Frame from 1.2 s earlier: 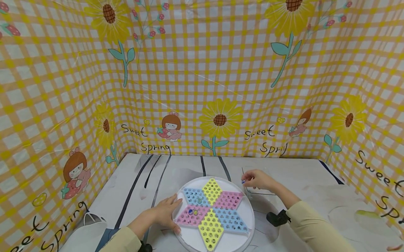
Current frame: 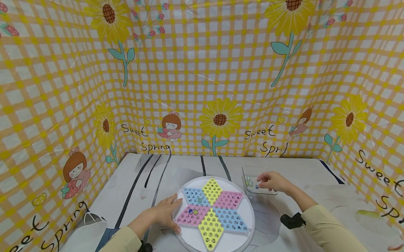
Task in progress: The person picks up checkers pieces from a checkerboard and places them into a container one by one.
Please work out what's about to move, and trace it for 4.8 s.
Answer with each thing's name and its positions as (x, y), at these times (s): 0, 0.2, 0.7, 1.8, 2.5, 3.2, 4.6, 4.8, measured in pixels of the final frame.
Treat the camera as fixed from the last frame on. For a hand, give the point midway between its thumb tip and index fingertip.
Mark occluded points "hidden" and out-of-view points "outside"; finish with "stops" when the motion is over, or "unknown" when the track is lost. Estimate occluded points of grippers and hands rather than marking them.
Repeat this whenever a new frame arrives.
green glass marble: (199, 201) (199, 201) (199, 201) (199, 201) (200, 201) (215, 187) (248, 180) (251, 180)
right hand: (267, 183) (265, 181) (247, 181) (213, 198) (211, 201) (225, 187) (258, 179) (260, 179)

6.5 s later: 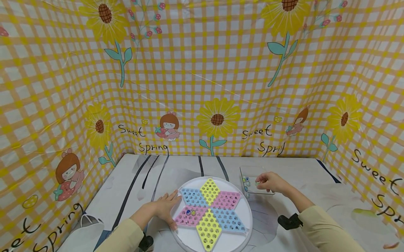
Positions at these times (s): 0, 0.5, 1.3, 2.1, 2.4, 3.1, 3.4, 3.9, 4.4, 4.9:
yellow glass marble: (193, 213) (193, 213) (193, 213) (193, 213) (193, 213) (193, 212) (194, 211) (202, 205) (209, 199) (215, 197)
right hand: (266, 184) (263, 181) (231, 188) (210, 204) (206, 209) (205, 213) (206, 212) (213, 205) (220, 202) (226, 197)

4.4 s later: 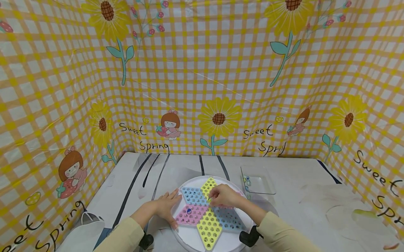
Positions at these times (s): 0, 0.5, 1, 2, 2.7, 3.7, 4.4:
yellow glass marble: (210, 199) (216, 197) (223, 191) (244, 184) (253, 183) hidden (249, 177)
right hand: (221, 201) (227, 197) (234, 192) (253, 184) (262, 184) (254, 183) (230, 187)

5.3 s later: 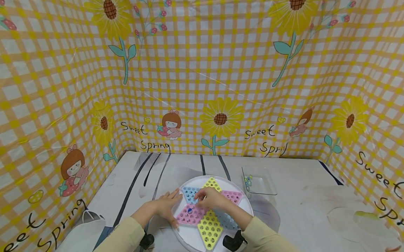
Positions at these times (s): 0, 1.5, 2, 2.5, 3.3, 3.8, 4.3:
blue glass marble: (189, 211) (194, 207) (208, 198) (223, 189) (242, 186) (251, 185) hidden
right hand: (207, 202) (205, 208) (219, 199) (233, 191) (251, 187) (259, 186) unknown

